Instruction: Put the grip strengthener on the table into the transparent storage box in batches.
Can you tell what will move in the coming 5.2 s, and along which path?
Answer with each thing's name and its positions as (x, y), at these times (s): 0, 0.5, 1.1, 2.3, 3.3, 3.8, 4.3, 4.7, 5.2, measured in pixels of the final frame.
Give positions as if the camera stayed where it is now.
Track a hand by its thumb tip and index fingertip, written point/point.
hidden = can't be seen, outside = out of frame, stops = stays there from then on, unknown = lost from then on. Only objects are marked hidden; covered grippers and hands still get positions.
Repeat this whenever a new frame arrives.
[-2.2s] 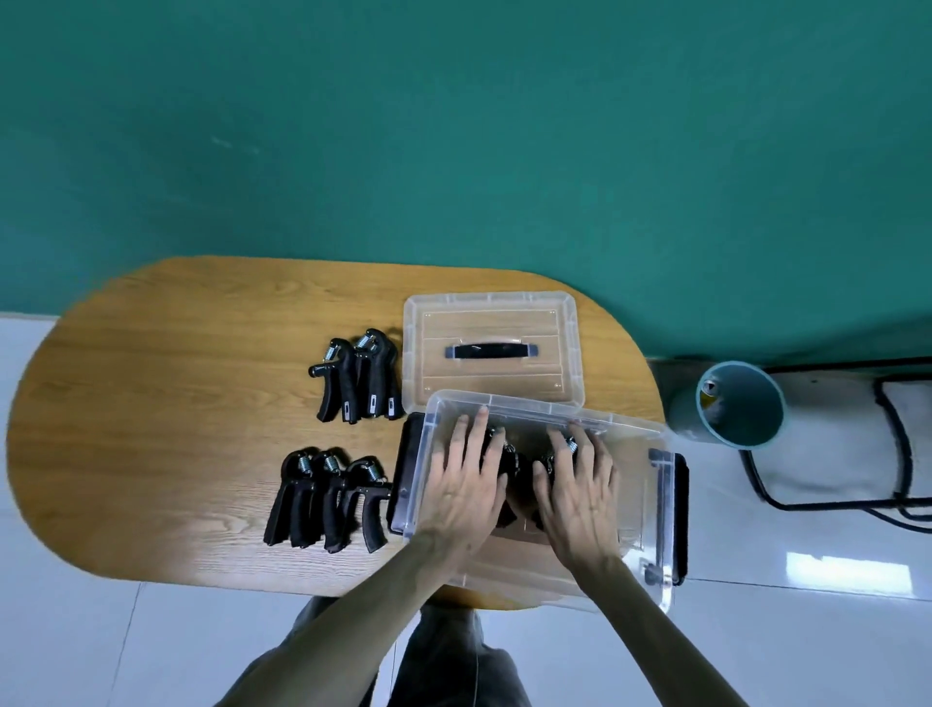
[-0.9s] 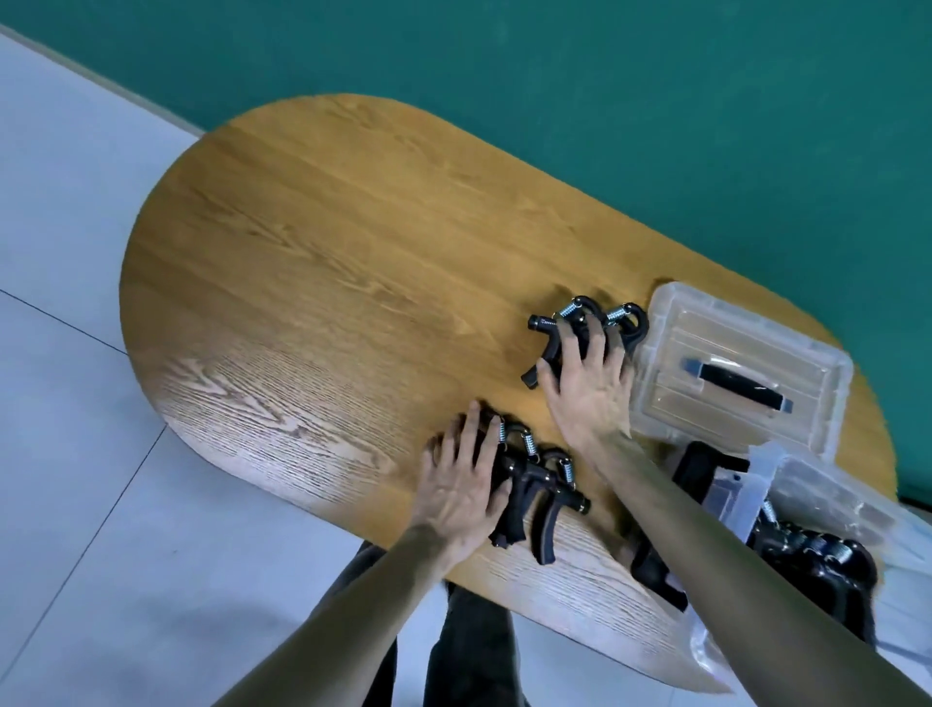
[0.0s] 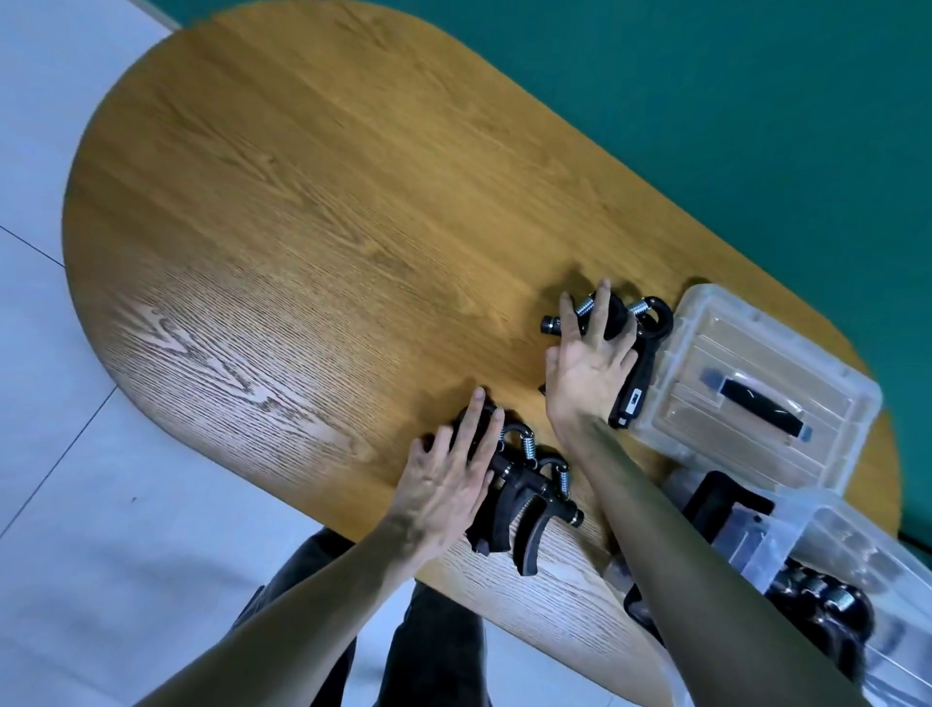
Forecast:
black grip strengthener: (457, 458) (449, 437) (736, 483) (740, 569) (787, 600) stops
black grip strengthener: (582, 344) (614, 373) outside (861, 667) (859, 658) stops
black grip strengthener: (505, 485) (505, 485) (505, 485) (505, 485) (505, 485) (505, 485) (505, 485) (505, 485) (497, 467)
left hand: (494, 467)/(494, 405) (464, 452)/(481, 379) (764, 529)/(857, 429) (770, 599)/(804, 538) (848, 636)/(841, 574) (629, 499)/(620, 437) (545, 502)/(533, 434) (538, 500)/(535, 434) (493, 496)/(535, 427)
right hand: (572, 356)/(574, 300) (590, 388)/(592, 323) (908, 616)/outside (852, 665)/(886, 620) outside (744, 478)/(782, 421) (622, 377)/(651, 338) (585, 357)/(634, 312) (608, 360)/(642, 304)

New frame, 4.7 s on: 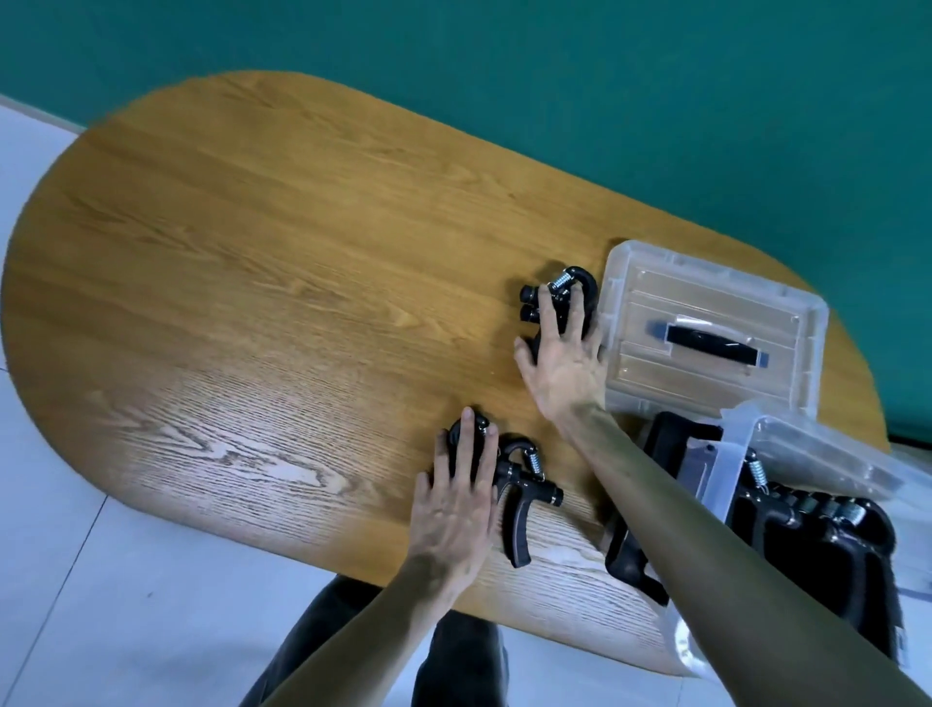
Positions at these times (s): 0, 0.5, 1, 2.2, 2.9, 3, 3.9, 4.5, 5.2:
black grip strengthener: (466, 469) (464, 464) (482, 418) (803, 536) (764, 510) stops
black grip strengthener: (565, 313) (566, 316) (636, 326) (907, 586) (876, 562) (880, 571) stops
black grip strengthener: (515, 493) (515, 493) (515, 493) (515, 493) (515, 493) (515, 493) (515, 493) (515, 493) (460, 439)
left hand: (506, 485)/(487, 422) (469, 494)/(486, 414) (491, 438)/(511, 352) (830, 563)/(850, 481) (792, 535)/(788, 468) (814, 536)/(791, 464) (589, 480)/(568, 416) (535, 545)/(513, 458) (468, 484)/(455, 406)
right hand: (521, 337)/(554, 283) (546, 334)/(561, 274) (600, 351)/(635, 273) (873, 621)/(931, 555) (851, 583)/(883, 527) (864, 573)/(898, 528) (715, 396)/(711, 364) (545, 336)/(566, 296) (530, 366)/(543, 307)

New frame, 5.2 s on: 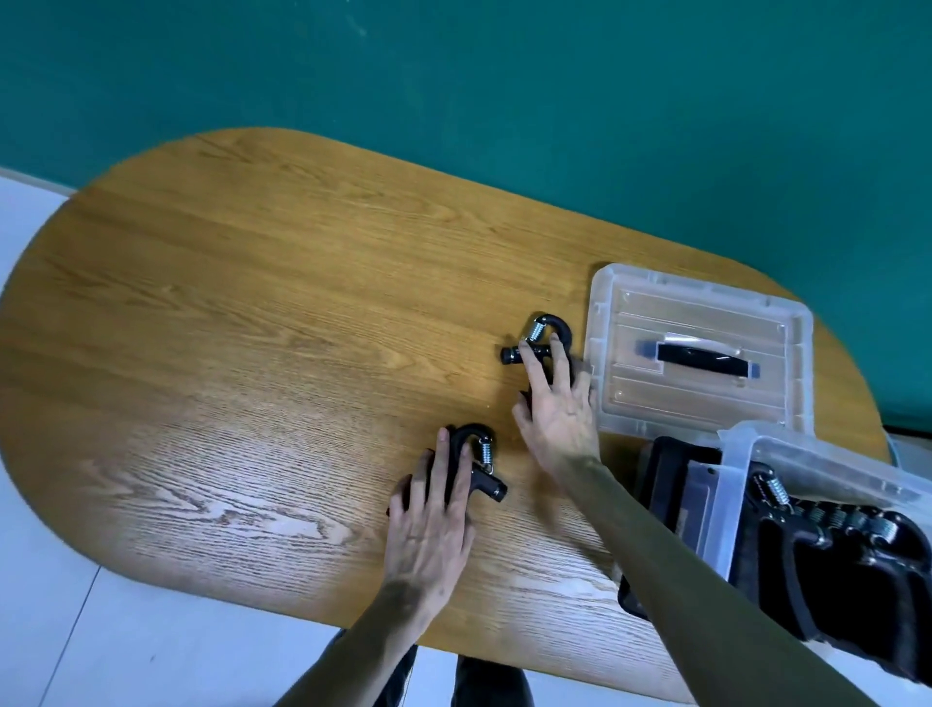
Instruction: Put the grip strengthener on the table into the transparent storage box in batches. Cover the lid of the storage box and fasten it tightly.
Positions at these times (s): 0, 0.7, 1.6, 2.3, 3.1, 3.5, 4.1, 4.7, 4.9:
black grip strengthener: (460, 478) (426, 451) (843, 519) (769, 527) (739, 522) (731, 529) stops
black grip strengthener: (545, 361) (540, 384) outside (863, 564) (851, 560) (857, 567) stops
left hand: (472, 523)/(453, 445) (444, 481)/(441, 407) outside (864, 585)/(875, 497) (854, 572)/(850, 493) (923, 596)/(876, 500) (911, 470)/(841, 410) (747, 323)/(701, 286) (687, 334)/(644, 289)
right hand: (525, 398)/(532, 339) (519, 406)/(527, 339) outside (924, 621)/outside (924, 603)/(925, 536) outside outside (894, 357)/(871, 335) (814, 357)/(797, 334)

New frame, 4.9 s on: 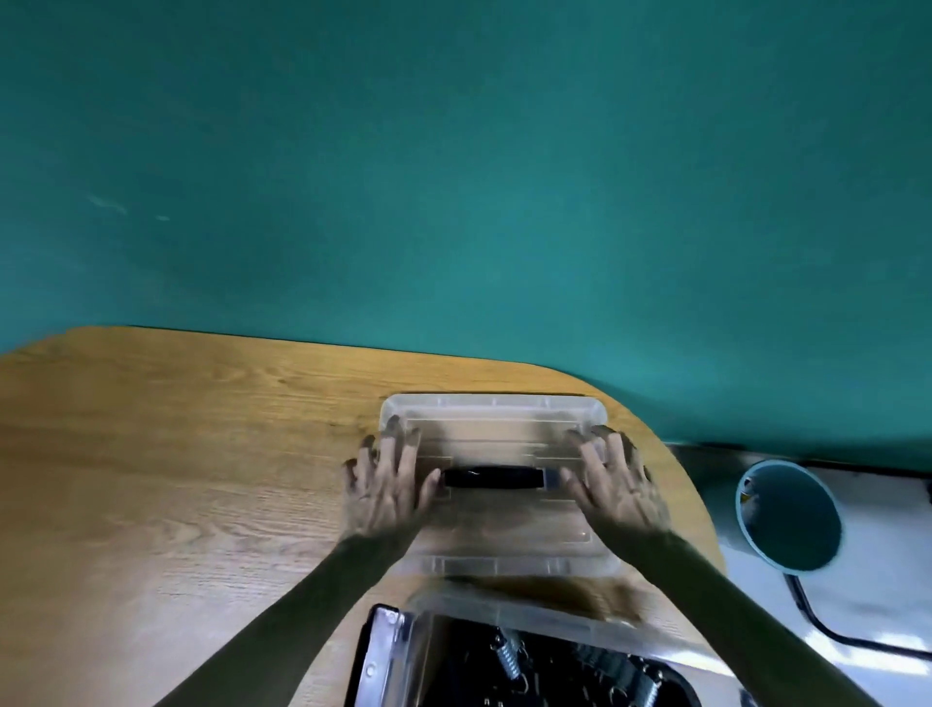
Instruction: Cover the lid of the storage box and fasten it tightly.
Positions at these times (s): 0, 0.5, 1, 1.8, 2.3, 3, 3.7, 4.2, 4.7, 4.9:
transparent box lid with black handle: (495, 477) (501, 474) (510, 467) (554, 430) (577, 544) outside outside outside outside outside
left hand: (434, 469)/(407, 422) (455, 466)/(429, 416) (477, 456)/(446, 407) (509, 401)/(466, 335) (521, 507)/(474, 415) outside/(493, 664) outside/(460, 614) outside/(468, 609) outside/(406, 648) outside/(410, 657)
right hand: (567, 470)/(573, 438) (554, 476)/(561, 429) (558, 454)/(567, 418) (623, 411)/(646, 364) (664, 517)/(692, 455) outside outside outside/(745, 694) outside outside

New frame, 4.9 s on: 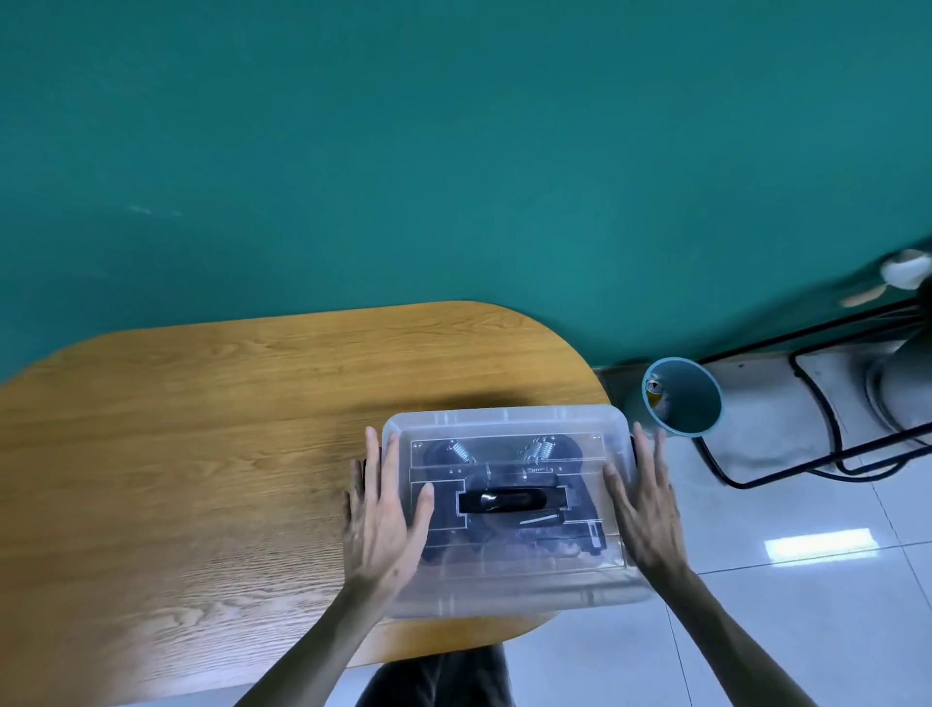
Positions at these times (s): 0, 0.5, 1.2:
left hand: (430, 487)/(394, 434) (423, 480)/(359, 439) (450, 490)/(410, 442)
right hand: (610, 466)/(635, 427) (605, 480)/(625, 437) (574, 485)/(610, 450)

